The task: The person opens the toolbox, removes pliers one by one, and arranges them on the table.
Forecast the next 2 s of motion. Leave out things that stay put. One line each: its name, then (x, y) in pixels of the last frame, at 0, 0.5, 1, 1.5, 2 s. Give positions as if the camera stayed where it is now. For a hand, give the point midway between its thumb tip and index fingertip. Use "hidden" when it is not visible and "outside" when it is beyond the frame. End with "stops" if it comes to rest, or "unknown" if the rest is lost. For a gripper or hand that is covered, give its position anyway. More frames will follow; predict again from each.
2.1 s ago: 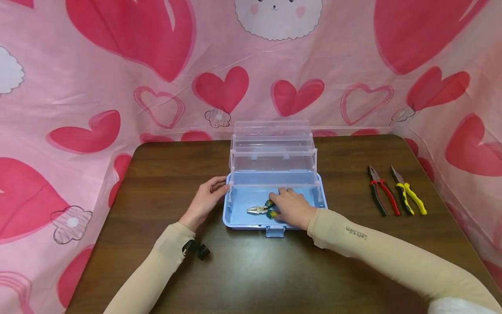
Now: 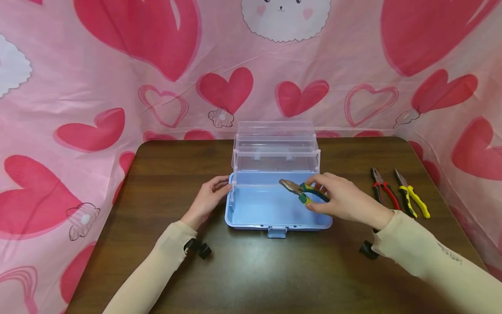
green and yellow pliers: (304, 193) (347, 186) (356, 189) (355, 189) hidden
right hand: (308, 200) (349, 191) (360, 193) (362, 196) unknown

